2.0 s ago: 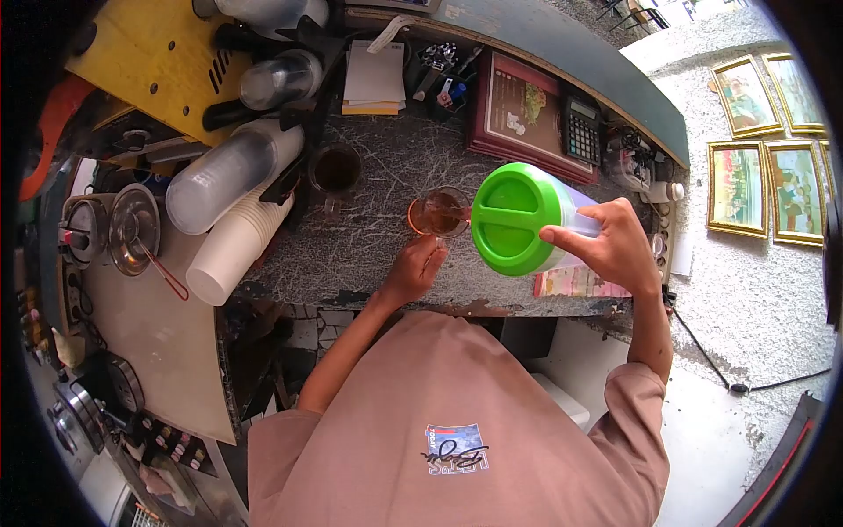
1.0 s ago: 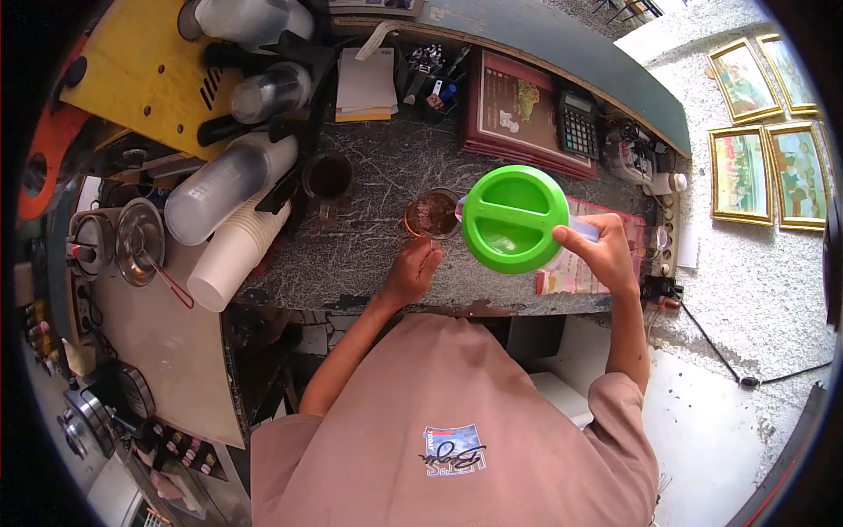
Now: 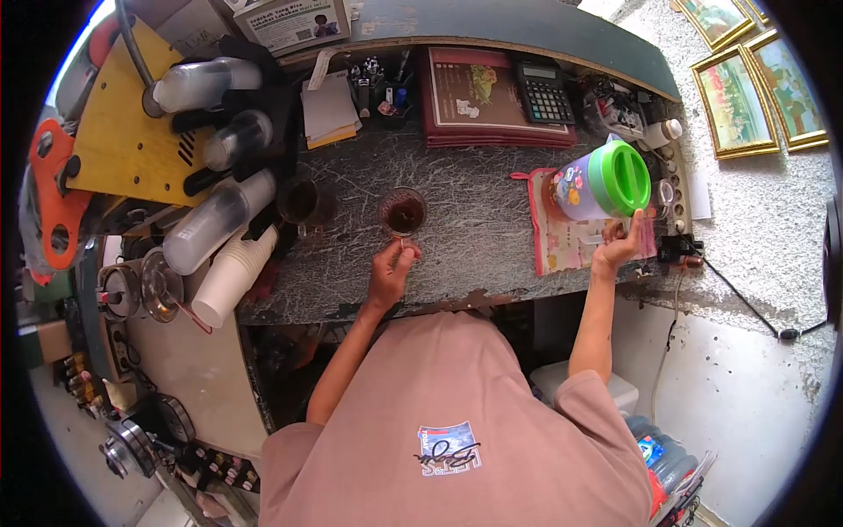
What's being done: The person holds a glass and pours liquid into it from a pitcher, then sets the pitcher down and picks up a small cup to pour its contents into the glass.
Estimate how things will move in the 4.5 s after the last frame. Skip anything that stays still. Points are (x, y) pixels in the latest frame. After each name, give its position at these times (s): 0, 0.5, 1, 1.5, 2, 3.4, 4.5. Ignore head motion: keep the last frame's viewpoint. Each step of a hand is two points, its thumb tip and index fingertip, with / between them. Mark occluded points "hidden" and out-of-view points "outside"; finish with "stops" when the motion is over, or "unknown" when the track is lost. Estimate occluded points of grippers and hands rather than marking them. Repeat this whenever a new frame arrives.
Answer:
clear glass mug: (404, 215) (403, 214) (403, 218) (371, 247) (274, 345) (207, 453) (197, 448)
left hand: (410, 248)/(416, 256) (416, 259)/(415, 248) (417, 252)/(407, 242) (393, 280)/(383, 276) (299, 366)/(291, 360) (216, 456)/(214, 453) (207, 455)/(212, 458)
right hand: (639, 212)/(628, 212) (587, 228)/(610, 232) (402, 243)/(400, 198) (373, 271)/(369, 222) (293, 355)/(264, 321) (223, 456)/(199, 442) (211, 447)/(202, 440)

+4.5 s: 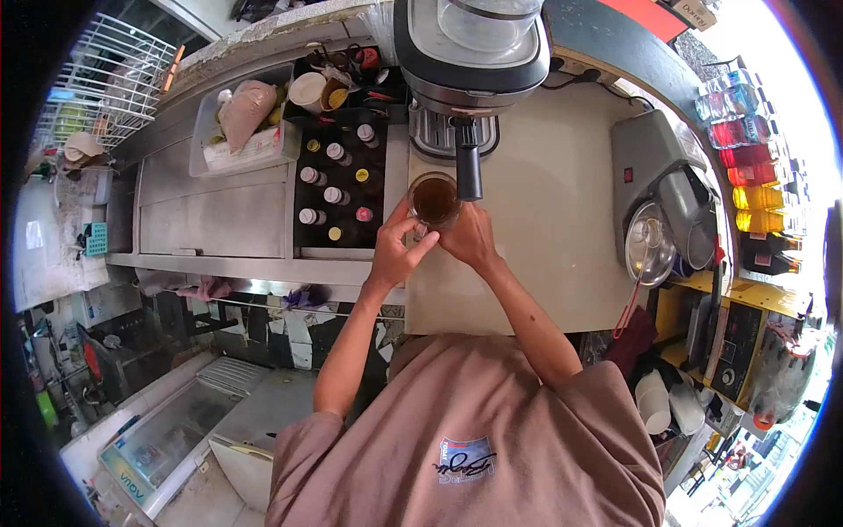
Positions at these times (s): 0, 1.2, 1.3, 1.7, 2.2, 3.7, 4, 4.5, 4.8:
clear glass mug: hidden hidden hidden hidden hidden (642, 414) (627, 430) (589, 419) (553, 372)
left hand: (434, 234)/(420, 236) (420, 221)/(421, 211) (420, 225)/(418, 206) (410, 245)/(399, 219) (446, 283)/(447, 279) (637, 422)/(628, 419) (623, 442)/(621, 432) (577, 440)/(571, 429) (533, 401)/(526, 391)
right hand: (428, 224)/(439, 203) (442, 221)/(462, 191) (445, 223)/(461, 193) (458, 240)/(475, 206) (505, 297)/(520, 270) (634, 419)/(650, 409) (618, 429)/(635, 422) (573, 421)/(599, 405) (533, 379)/(562, 356)

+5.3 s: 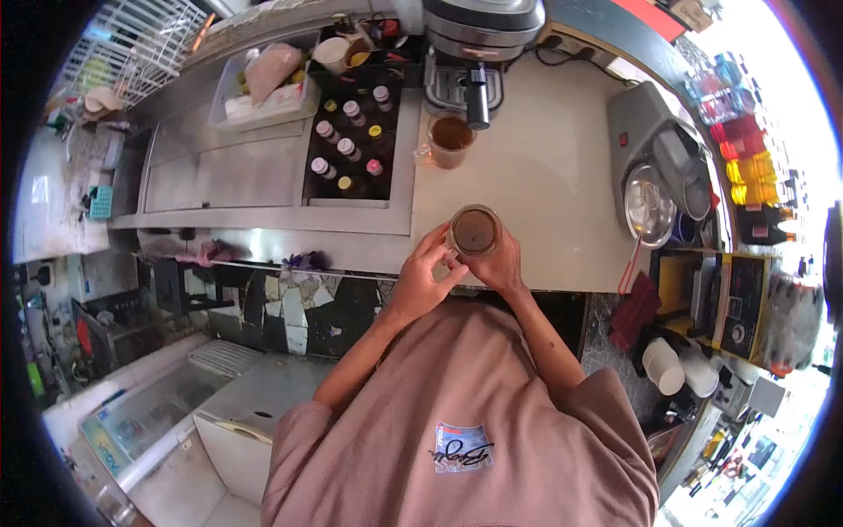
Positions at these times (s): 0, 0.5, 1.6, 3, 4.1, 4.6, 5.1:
clear glass mug: (474, 232) (447, 215) (453, 205) (448, 202) (451, 207) (451, 207) hidden
left hand: (463, 269)/(451, 265) (436, 244)/(423, 249) (416, 211)/(420, 205) (417, 189)/(404, 156) (574, 337)/(574, 333) (603, 424)/(605, 421) (596, 447)/(598, 446)
right hand: (451, 252)/(470, 218) (430, 234)/(445, 200) (438, 224)/(454, 188) (444, 225)/(471, 186) (585, 364)/(586, 357) (582, 474)/(585, 472) outside

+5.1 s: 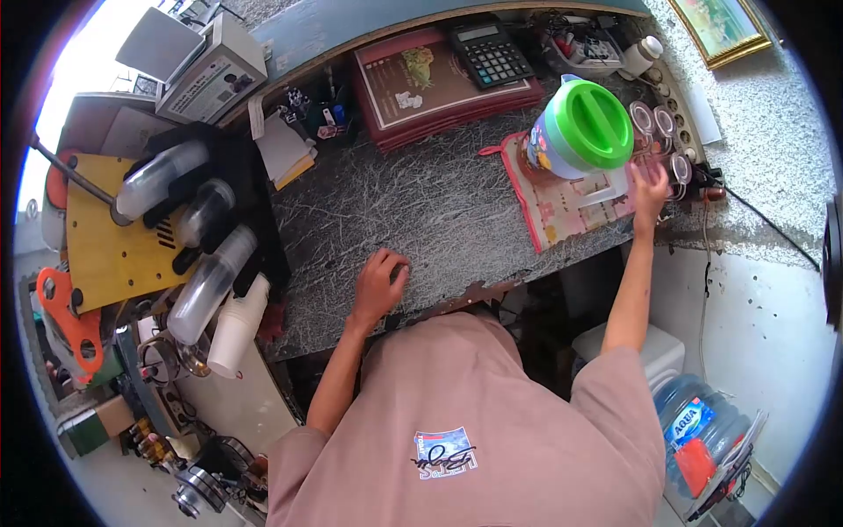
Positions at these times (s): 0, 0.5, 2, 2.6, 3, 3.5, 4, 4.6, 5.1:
plastic pitcher with green lid: (580, 132) (580, 132) (580, 132) (580, 133) (555, 127) (431, 197) (397, 216) (394, 218) (391, 219)
clear glass mug: (640, 125) (650, 147) (333, 249) stops
left hand: (404, 268)/(404, 262) (387, 282)/(390, 278) (356, 279)/(329, 227) (347, 274)/(346, 270) (340, 274)/(358, 281) (344, 274)/(358, 281) stops
right hand: (637, 164)/(654, 164) (635, 156)/(643, 171) (360, 262)/(356, 282) (617, 167)/(603, 172) (597, 147)/(597, 177) (423, 211)/(448, 226) (353, 248)/(391, 241) (343, 252)/(381, 243) (336, 257)/(374, 246)

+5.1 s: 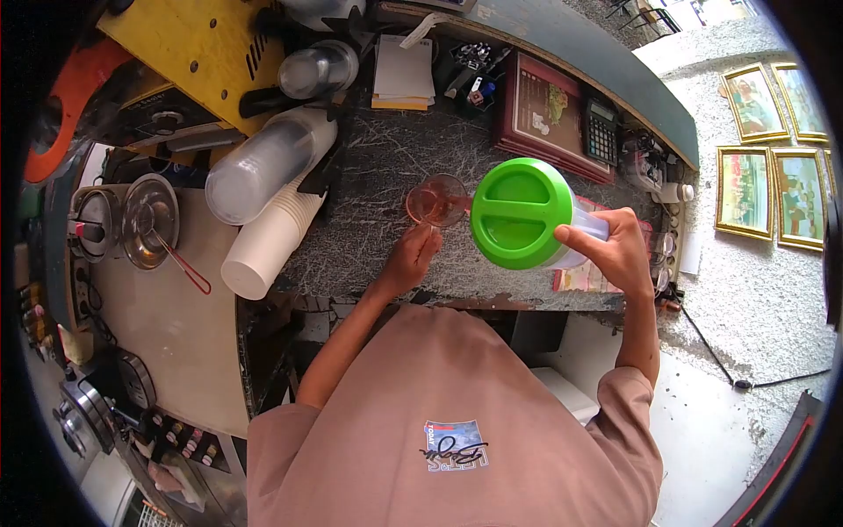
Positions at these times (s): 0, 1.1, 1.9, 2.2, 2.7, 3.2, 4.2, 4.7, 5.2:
plastic pitcher with green lid: (531, 216) (536, 213) (536, 212) (537, 212) (536, 213) (535, 213) (523, 214) (588, 235) (629, 228)
right hand: (558, 233)/(566, 239) (558, 230)/(569, 236) (558, 230)/(569, 234) (559, 229)/(570, 233) (559, 231)/(570, 233) (559, 230)/(570, 236) (558, 230)/(565, 244) (640, 271)/(627, 285) (653, 260)/(639, 272)

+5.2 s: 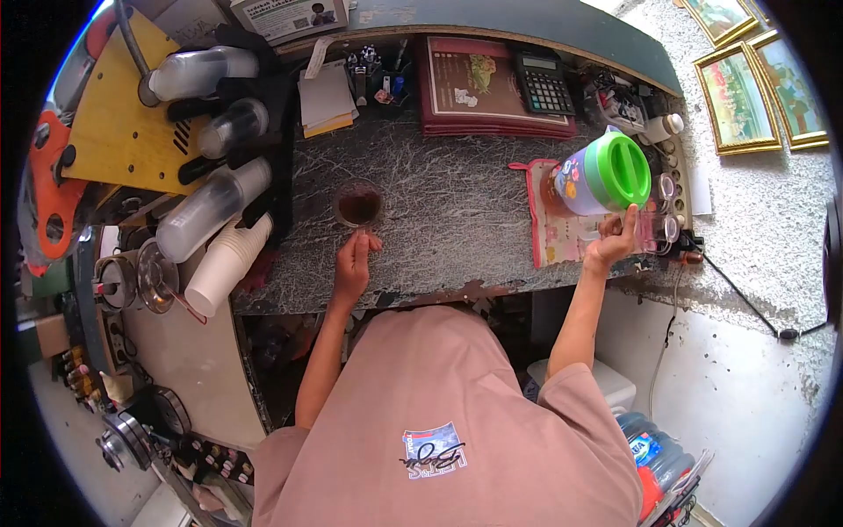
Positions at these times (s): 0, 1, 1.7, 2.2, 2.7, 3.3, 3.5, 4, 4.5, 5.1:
clear glass mug: (358, 207) (363, 206) (324, 186) (309, 176) stops
clear glass mug: (665, 231) (665, 231) (665, 231) (665, 231) (665, 231) (665, 231) (665, 231) (670, 231) (551, 299) (398, 233)
left hand: (362, 236)/(374, 247) (363, 236)/(372, 242) (320, 214)/(332, 221) (305, 203)/(319, 212) (304, 207)/(315, 202) (383, 253)/(385, 253) (414, 249)/(414, 249) (435, 265)/(435, 263) (496, 317)/(486, 266) (411, 257)/(390, 208)
right hand: (633, 205)/(619, 224) (378, 226)/(393, 181) (322, 208)/(329, 174) (307, 200)/(316, 162) (318, 198)/(330, 156) (563, 266)/(565, 263) (643, 243)/(654, 243) (655, 226)/(677, 223) (589, 297)/(575, 278) (411, 244)/(416, 209)

